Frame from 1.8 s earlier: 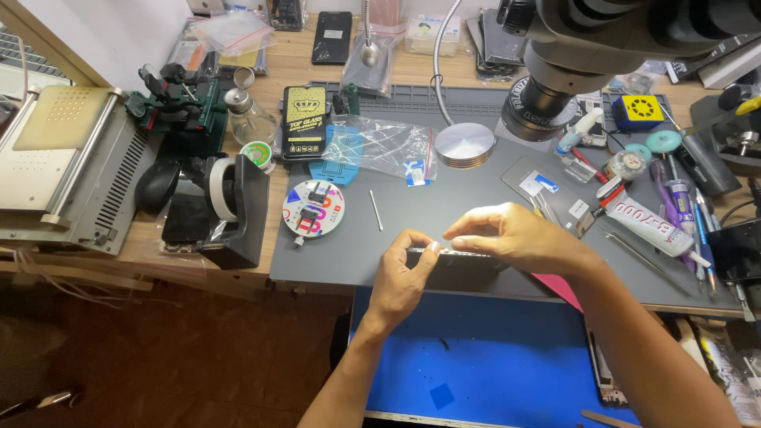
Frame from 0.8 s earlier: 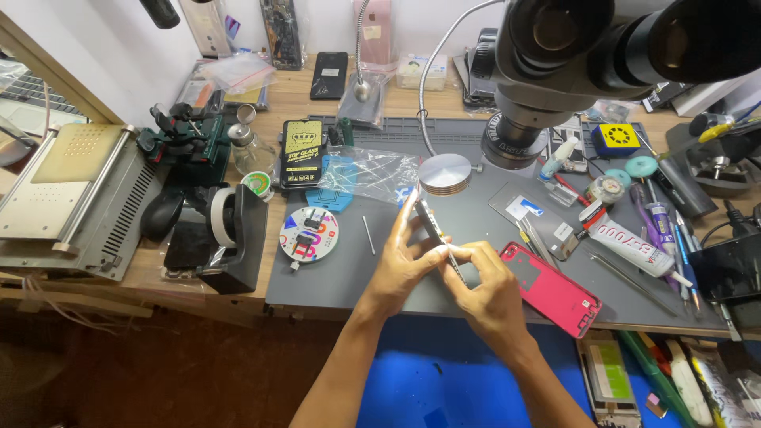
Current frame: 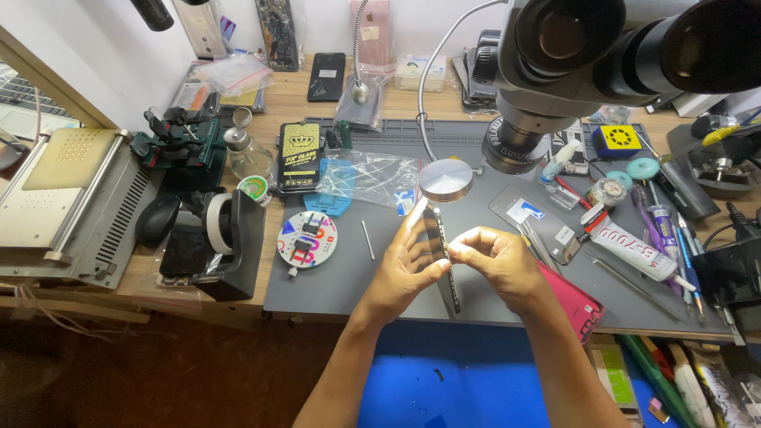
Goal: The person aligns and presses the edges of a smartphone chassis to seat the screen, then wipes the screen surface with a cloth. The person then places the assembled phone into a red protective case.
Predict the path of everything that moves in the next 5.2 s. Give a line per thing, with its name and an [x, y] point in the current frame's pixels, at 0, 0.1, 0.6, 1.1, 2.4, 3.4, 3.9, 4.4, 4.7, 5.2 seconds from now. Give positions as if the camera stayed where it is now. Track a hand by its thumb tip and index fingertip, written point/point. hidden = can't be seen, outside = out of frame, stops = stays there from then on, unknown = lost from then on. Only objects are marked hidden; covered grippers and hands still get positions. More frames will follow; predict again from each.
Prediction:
black smartphone without back cover: [441, 256] [442, 256] [445, 256] [440, 255] [422, 251] [417, 248] [422, 251] [422, 248] [437, 250] [442, 252]
left hand: [452, 274]/[422, 208] [453, 274]/[424, 209] [461, 278]/[426, 211] [459, 276]/[423, 208] [427, 265]/[399, 206] [418, 255]/[400, 207] [427, 259]/[408, 210] [423, 257]/[405, 208] [423, 247]/[424, 227] [417, 251]/[429, 241]
right hand: [449, 255]/[450, 255] [449, 257]/[450, 255] [456, 259]/[460, 258] [452, 261]/[453, 257] [428, 294]/[431, 267] [429, 297]/[433, 258] [435, 296]/[431, 255] [432, 298]/[439, 250] [425, 301]/[458, 243] [419, 294]/[482, 246]

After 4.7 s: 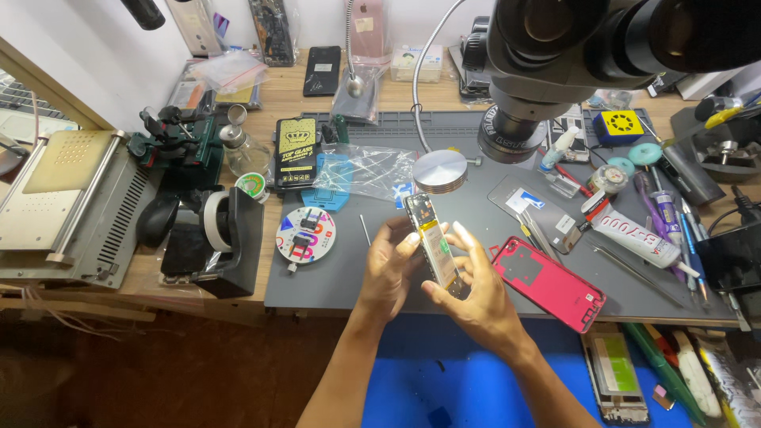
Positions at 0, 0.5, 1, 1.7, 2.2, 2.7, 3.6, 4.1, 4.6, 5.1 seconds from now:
left hand: [420, 240]/[421, 220] [415, 244]/[428, 234] [422, 250]/[431, 237] [421, 248]/[428, 245] [424, 249]/[430, 241] [441, 259]/[418, 223] [450, 265]/[415, 229] [456, 264]/[409, 224] [393, 240]/[405, 215] [395, 258]/[412, 241]
right hand: [423, 295]/[457, 236] [418, 288]/[480, 238] [430, 293]/[469, 236] [424, 290]/[477, 236] [425, 293]/[472, 238] [457, 256]/[439, 261] [451, 244]/[451, 251] [450, 240]/[450, 245] [454, 247]/[446, 232] [454, 260]/[447, 246]

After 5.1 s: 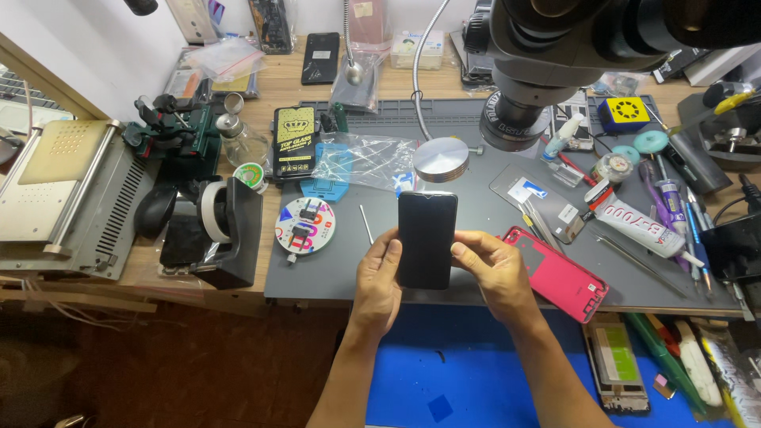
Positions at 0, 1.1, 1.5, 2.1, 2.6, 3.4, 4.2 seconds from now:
black smartphone without back cover: [426, 240] [414, 281] [423, 287] [427, 272] [442, 287] [442, 285] [170, 324]
left hand: [394, 248]/[412, 231] [404, 293]/[386, 249] [445, 315]/[413, 252] [405, 280]/[434, 251] [416, 286]/[458, 270] [417, 284]/[452, 275] [122, 354]/[157, 297]
right hand: [454, 250]/[448, 236] [453, 292]/[443, 286] [442, 290]/[441, 299] [517, 283]/[512, 273] [459, 291]/[466, 252] [426, 280]/[466, 226] [241, 267]/[240, 245]

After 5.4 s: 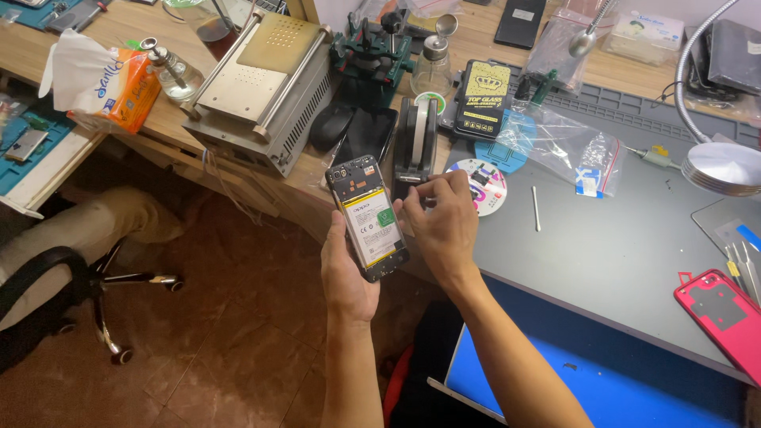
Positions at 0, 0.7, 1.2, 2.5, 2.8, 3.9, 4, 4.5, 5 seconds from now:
black smartphone without back cover: [369, 219] [545, 247] [612, 257] [654, 268] [651, 271] [665, 269] stops
small piece of clear tape: hidden [595, 249] [651, 256] [661, 259] [642, 260] hidden hidden hidden hidden
left hand: [342, 216]/[367, 197] [525, 237]/[560, 236] [594, 242]/[626, 250] [640, 258]/[671, 265] [640, 259]/[676, 274] [670, 268]/[690, 252] [669, 269]/[689, 251] [670, 273]/[680, 254] [664, 272]/[677, 254]
right hand: [415, 197]/[419, 200] [602, 257]/[596, 254] [656, 270]/[644, 264] [673, 282]/[669, 277] [658, 278]/[652, 271] [662, 279]/[701, 239] [662, 279]/[702, 240] [661, 281]/[699, 239] [681, 278]/[683, 249]

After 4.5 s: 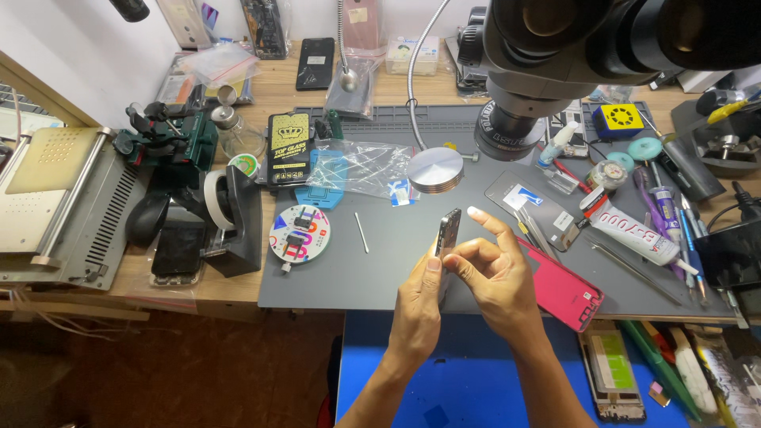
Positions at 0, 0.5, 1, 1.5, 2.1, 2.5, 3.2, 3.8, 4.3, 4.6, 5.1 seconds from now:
left hand: [434, 266]/[453, 241] [432, 266]/[453, 241] [423, 264]/[462, 262] [414, 263]/[454, 258] [438, 250]/[456, 238] [435, 249]/[452, 237] [429, 246]/[448, 247] [421, 245]/[439, 266] [426, 243]/[441, 254] [430, 244]/[442, 249] [447, 266]/[448, 237]
right hand: [451, 267]/[472, 220] [455, 263]/[460, 233] [471, 262]/[505, 205] [454, 288]/[456, 264] [469, 282]/[468, 259] [467, 283]/[468, 260] [465, 287]/[466, 265] [461, 289]/[461, 267] [457, 291]/[457, 267] [457, 291]/[458, 269] [464, 287]/[462, 264]

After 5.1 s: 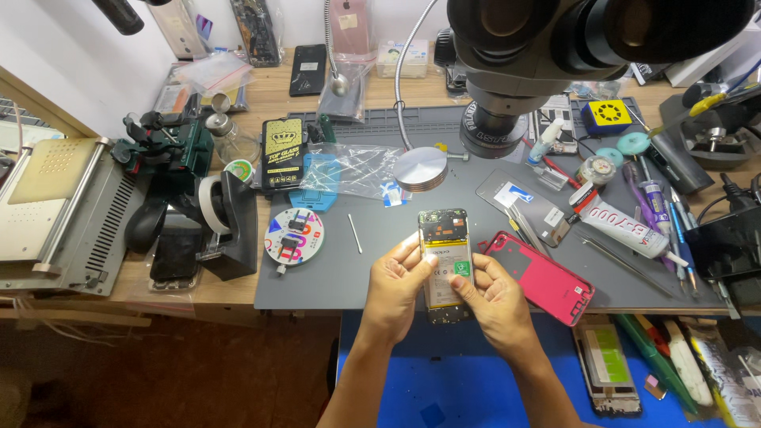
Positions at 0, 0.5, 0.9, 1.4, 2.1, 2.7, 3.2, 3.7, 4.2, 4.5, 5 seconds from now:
black smartphone without back cover: [447, 265] [444, 266] [441, 270] [443, 274] [446, 273] [446, 267] [443, 277] [422, 262] [433, 270] stops
left hand: [437, 264]/[439, 235] [428, 255]/[438, 238] [419, 246]/[439, 246] [408, 253]/[438, 251] [418, 257]/[436, 241] [431, 266]/[430, 239] [453, 296]/[432, 244] [444, 279]/[404, 238] [454, 289]/[420, 241] stops
right hand: [455, 285]/[454, 262] [451, 287]/[453, 265] [452, 288]/[447, 266] [456, 287]/[443, 268] [461, 282]/[433, 271] [459, 285]/[458, 258] [456, 292]/[451, 282] [449, 304]/[441, 282] [462, 271]/[452, 270] [456, 275]/[453, 279] [459, 275]/[458, 283]

